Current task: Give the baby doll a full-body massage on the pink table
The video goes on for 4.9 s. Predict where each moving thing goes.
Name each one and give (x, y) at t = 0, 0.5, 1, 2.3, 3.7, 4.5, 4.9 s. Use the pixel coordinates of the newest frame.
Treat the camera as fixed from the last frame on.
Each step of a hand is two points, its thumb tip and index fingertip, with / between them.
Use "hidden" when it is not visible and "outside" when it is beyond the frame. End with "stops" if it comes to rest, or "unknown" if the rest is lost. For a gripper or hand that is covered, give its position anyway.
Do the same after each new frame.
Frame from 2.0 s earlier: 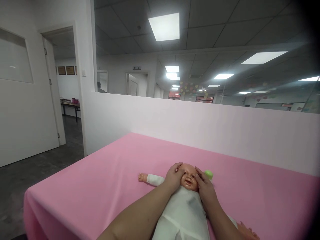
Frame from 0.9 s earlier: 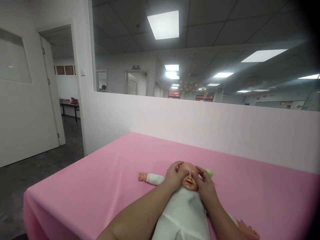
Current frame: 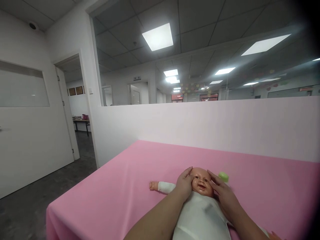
left hand: (195, 174)/(193, 167) (198, 173)/(194, 166) (197, 172)/(194, 166) (201, 181)/(198, 174) (198, 177)/(196, 173) (202, 181)/(196, 174) (197, 175)/(194, 171)
right hand: (209, 179)/(208, 171) (205, 176)/(206, 169) (208, 173)/(208, 169) (204, 183)/(208, 170) (207, 180)/(208, 171) (204, 184)/(208, 173) (207, 180)/(208, 171)

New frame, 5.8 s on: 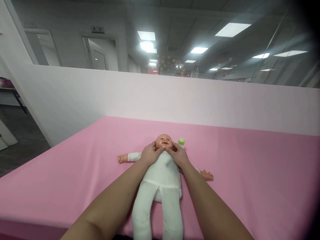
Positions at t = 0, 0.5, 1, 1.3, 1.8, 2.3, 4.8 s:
left hand: (163, 148)/(160, 144) (157, 143)/(159, 143) (163, 148)/(160, 144) (158, 144)/(158, 142) (164, 149)/(159, 144) (158, 145)/(158, 143) (181, 136)/(182, 141)
right hand: (166, 148)/(170, 141) (168, 146)/(170, 141) (166, 149)/(170, 142) (170, 145)/(170, 141) (166, 149)/(170, 142) (170, 146)/(169, 142) (179, 145)/(178, 137)

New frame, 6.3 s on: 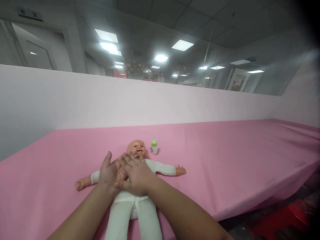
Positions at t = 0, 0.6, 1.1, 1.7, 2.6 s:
left hand: (112, 151)/(128, 150) (107, 150)/(124, 147) (104, 151)/(122, 149) (110, 154)/(130, 152) (104, 152)/(124, 149)
right hand: (115, 184)/(118, 158) (107, 201)/(109, 163) (115, 185)/(117, 162) (111, 197)/(114, 164) (108, 206)/(108, 170)

